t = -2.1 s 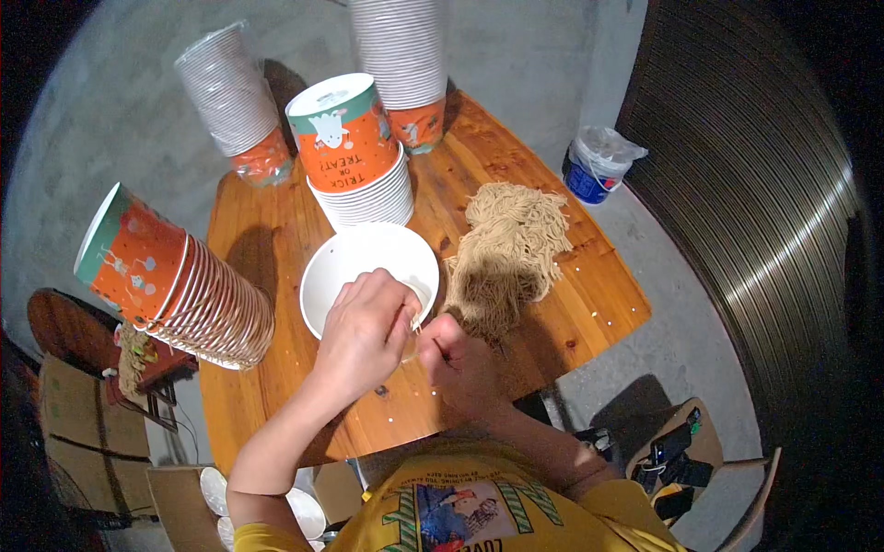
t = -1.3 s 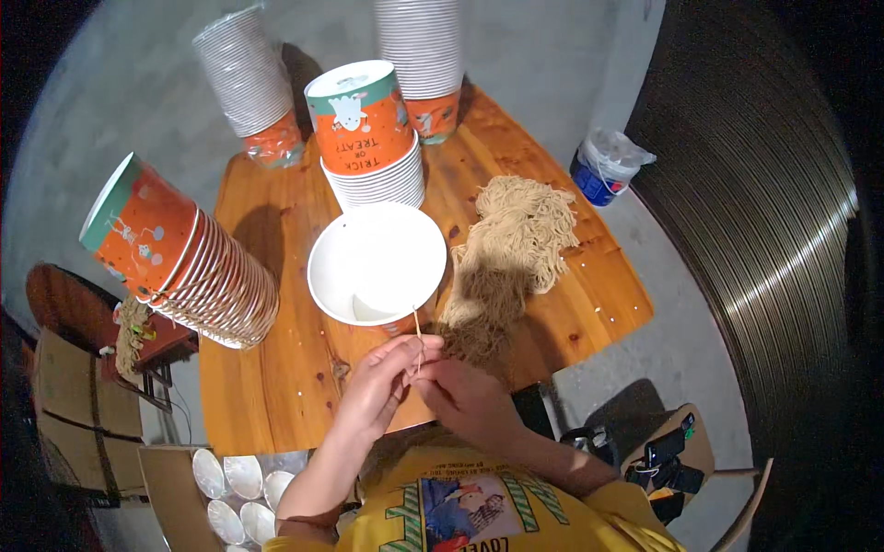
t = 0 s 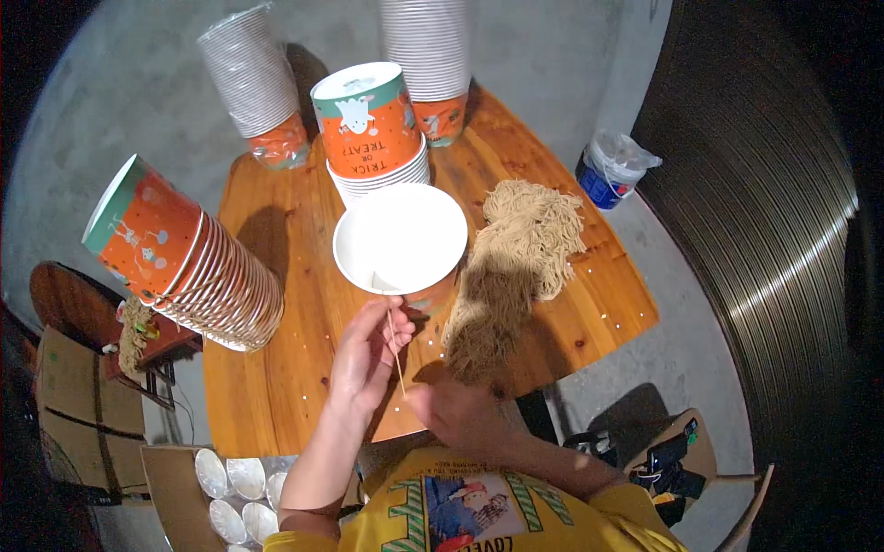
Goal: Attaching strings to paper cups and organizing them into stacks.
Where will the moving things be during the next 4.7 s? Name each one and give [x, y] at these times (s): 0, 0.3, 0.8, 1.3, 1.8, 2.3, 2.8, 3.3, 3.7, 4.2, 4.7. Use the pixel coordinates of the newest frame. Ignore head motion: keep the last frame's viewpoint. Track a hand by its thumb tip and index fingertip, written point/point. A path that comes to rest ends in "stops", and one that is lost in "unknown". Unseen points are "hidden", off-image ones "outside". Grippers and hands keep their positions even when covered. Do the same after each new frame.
orange Halloween paper cup: [401, 246] [398, 242] [380, 263] [356, 285] [358, 286] [362, 285] [362, 285] [362, 283] stops
piece of twine: [396, 356] [395, 368] [409, 327] [425, 281] [442, 279] [426, 274] [423, 283] stops
left hand: [385, 303]/[401, 303] [450, 344]/[449, 306] [337, 284]/[326, 295] [402, 368]/[388, 336] [431, 373]/[430, 374] [422, 371]/[420, 356] [420, 367]/[414, 353] [398, 356]/[393, 347] [382, 342]/[383, 325] [385, 340]/[384, 322] [382, 318]/[387, 304]
right hand: [417, 417]/[415, 405] [419, 483]/[403, 470] [504, 314]/[487, 354] [453, 287]/[447, 301] [475, 293]/[458, 309] [438, 363]/[430, 343] [433, 355]/[431, 357] [431, 344]/[435, 344] [423, 333]/[431, 328] [418, 326]/[429, 322] [418, 327]/[427, 323]

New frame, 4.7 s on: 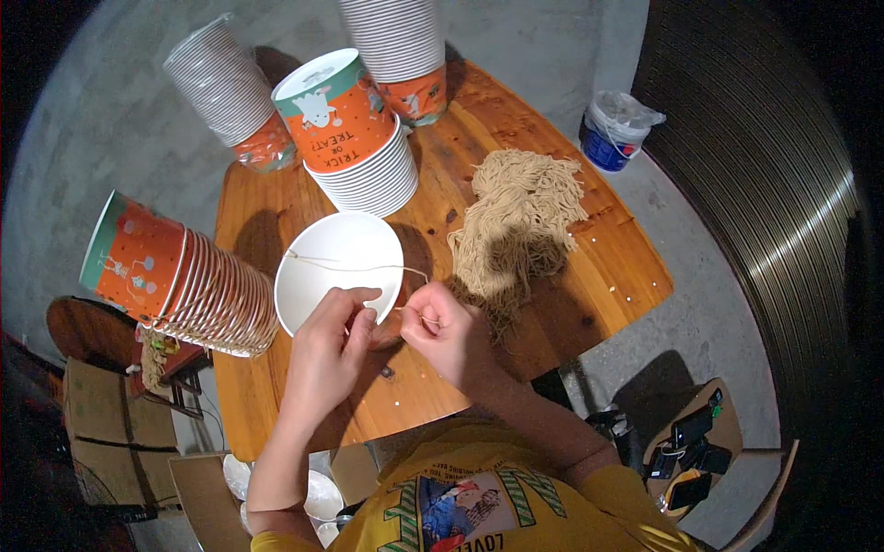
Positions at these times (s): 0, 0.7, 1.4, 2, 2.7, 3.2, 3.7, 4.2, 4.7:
orange Halloween paper cup: [341, 273] [342, 267] [340, 268] [343, 263] [352, 263] [357, 264] stops
piece of twine: [403, 269] [398, 262] [373, 273] [390, 271] [409, 267] [413, 298] [407, 302] [421, 287] [419, 294]
left hand: [367, 313]/[372, 298] [381, 303]/[376, 303] [379, 284]/[382, 262] [404, 283]/[407, 285] [413, 292]/[419, 297] [416, 291]/[423, 294] [415, 294]/[420, 284] [415, 297]/[412, 278] [420, 308]/[411, 299]
right hand: [409, 318]/[417, 313] [404, 313]/[409, 306] [394, 291]/[395, 291] [416, 295]/[415, 283] [432, 294]/[442, 275] [425, 313]/[437, 305] [433, 312]/[427, 303] [431, 297]/[439, 293] [433, 295]/[445, 293]

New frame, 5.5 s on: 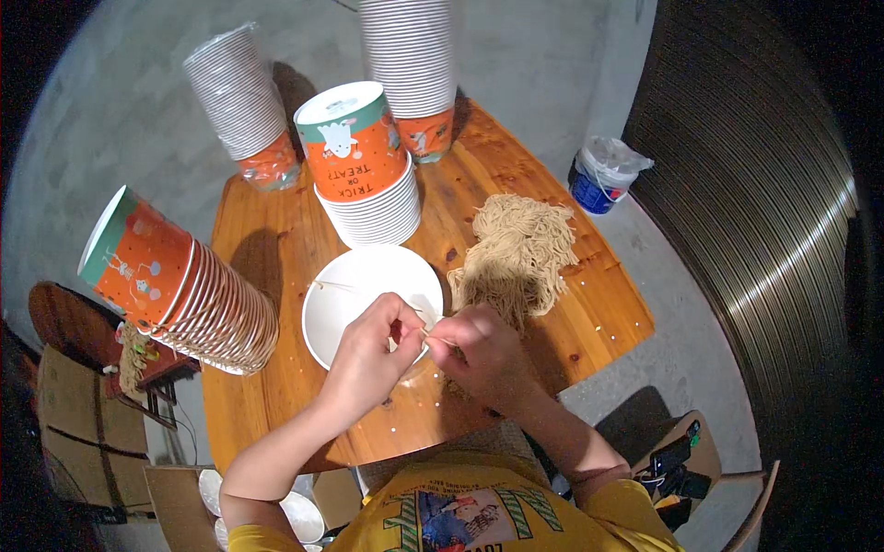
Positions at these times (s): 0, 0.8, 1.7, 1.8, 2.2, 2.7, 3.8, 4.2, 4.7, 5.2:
left hand: [416, 333]/[408, 329] [423, 329]/[413, 311] [425, 326]/[413, 306] [426, 327]/[415, 307] [424, 326]/[413, 309] [433, 338]/[428, 307] [421, 330]/[415, 327] [418, 331]/[409, 328] [415, 330]/[407, 327] unknown
right hand: [432, 343]/[443, 329] [438, 330]/[445, 329] [445, 324]/[447, 323] [441, 328]/[447, 326] [445, 320]/[443, 331] [445, 318]/[445, 329] [444, 364]/[450, 357] [434, 374]/[440, 368] [436, 360]/[448, 347] [434, 357]/[445, 347]

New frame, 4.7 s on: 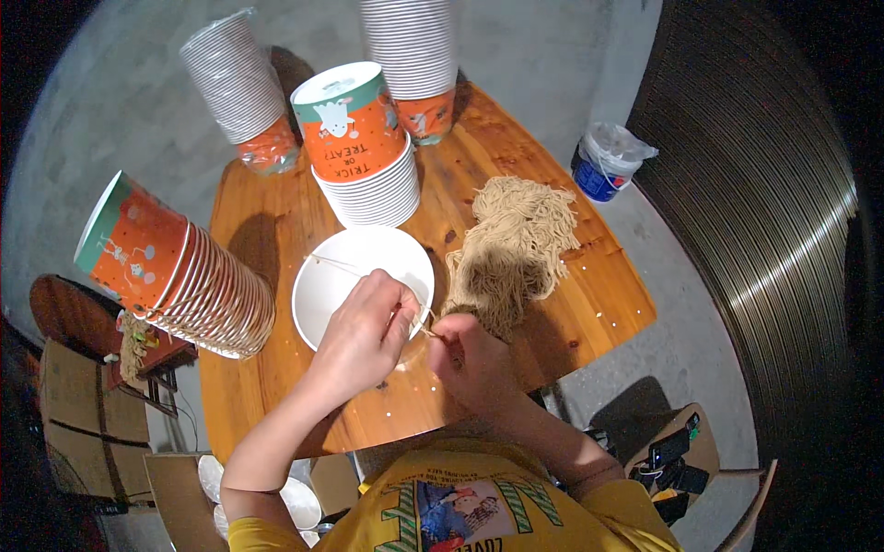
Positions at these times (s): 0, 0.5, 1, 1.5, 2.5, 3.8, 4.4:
orange Halloween paper cup: [359, 280] [360, 280] [360, 280] [355, 275] [373, 271] [374, 267] [379, 263]
piece of twine: [424, 328] [424, 326] [424, 323] [420, 318] [408, 323] [420, 307] [422, 303]
right hand: [432, 343]/[444, 330] [430, 340]/[441, 330] [427, 340]/[438, 328] [429, 342]/[439, 334] [418, 379]/[416, 373] [419, 346]/[425, 334] [410, 357]/[413, 341]

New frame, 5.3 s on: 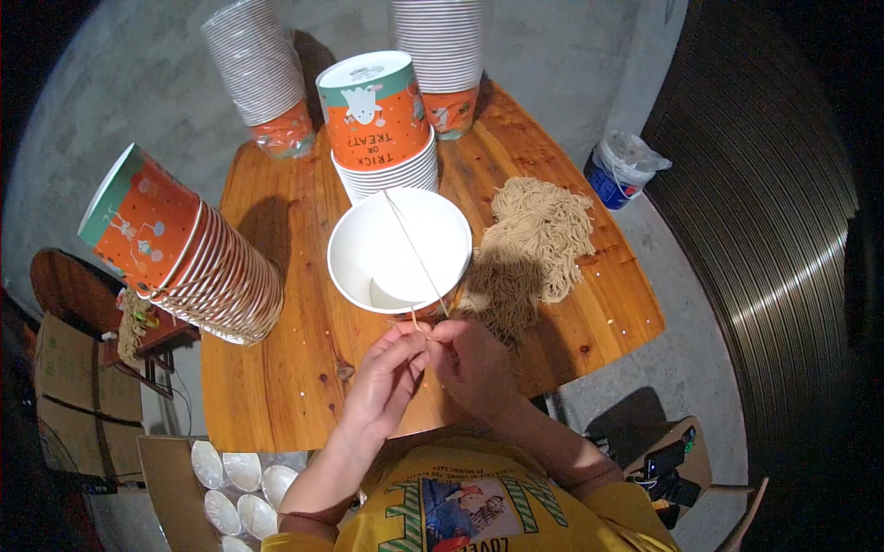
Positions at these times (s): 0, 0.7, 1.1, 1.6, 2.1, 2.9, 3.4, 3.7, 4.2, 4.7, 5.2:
orange Halloween paper cup: [399, 255] [409, 245] [405, 246] [410, 242] [332, 230] [94, 175] [127, 207] [139, 213] stops
piece of twine: [441, 299] [433, 297] [432, 297] [419, 199] [297, 211] [126, 249] [169, 285] [183, 280] [182, 278] [200, 281] [197, 291]
left hand: [416, 335]/[424, 330] [402, 312]/[414, 311] [397, 307]/[409, 312] [360, 315]/[357, 287] [281, 414]/[208, 241] [73, 188]/[40, 174] [110, 208]/[83, 199] [126, 215]/[92, 211] [137, 254]/[101, 244] [168, 295]/[160, 284] [166, 301]/[159, 298]
right hand: [434, 346]/[440, 337] [421, 370]/[416, 365] [420, 372]/[416, 369] [461, 310]/[452, 285] [459, 157]/[455, 169] [172, 142]/[174, 141] [173, 188]/[181, 159] [185, 200]/[187, 172] [239, 180]/[233, 159] [241, 257]/[238, 247] [232, 274]/[230, 274]

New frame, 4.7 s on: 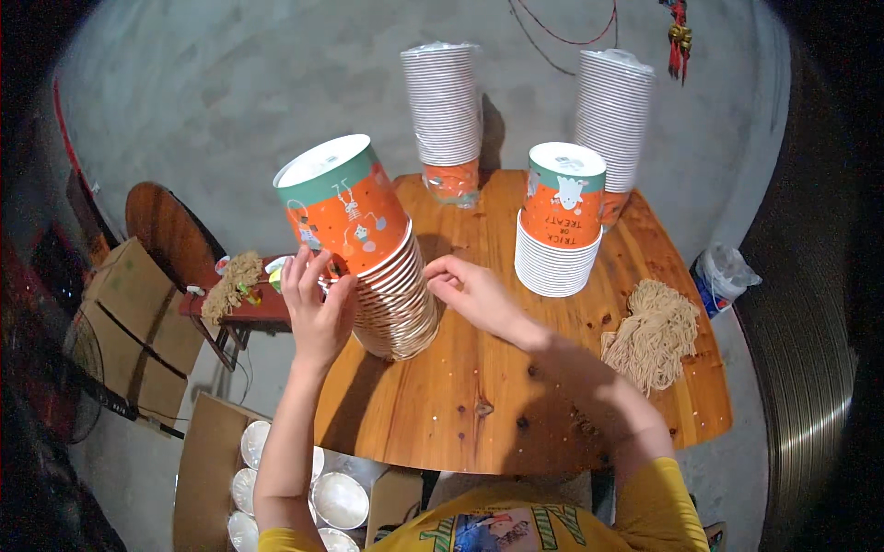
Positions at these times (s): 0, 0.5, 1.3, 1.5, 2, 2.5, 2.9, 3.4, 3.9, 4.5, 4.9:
piece of twine: [387, 290] [383, 297] [385, 279] [385, 269] [379, 275] hidden hidden hidden hidden hidden hidden
orange Halloween paper cup: [564, 196] [564, 196] [564, 196] [564, 196] [564, 196] [564, 196] [562, 197] [559, 179] [615, 202] [599, 278] [585, 324]
orange Halloween paper cup: hidden hidden hidden hidden hidden hidden hidden [554, 235] [543, 232] [532, 259] [510, 290]
left hand: [343, 288]/[348, 276] [349, 294]/[344, 289] [341, 292]/[344, 278] [342, 292]/[341, 286] [351, 311]/[351, 301] [382, 382]/[383, 364] [454, 411]/[459, 399] [529, 338]/[521, 316] [572, 306]/[555, 267] [536, 306]/[546, 312] [454, 288]/[463, 294]
right hand: [436, 283]/[431, 273] [420, 294]/[412, 293] [435, 261]/[427, 264] [417, 237]/[414, 246] [407, 235]/[413, 252] [529, 205]/[535, 183] [578, 183]/[579, 172] [587, 163]/[589, 153] [685, 241]/[690, 228] [633, 333]/[640, 329] [613, 368]/[615, 360]

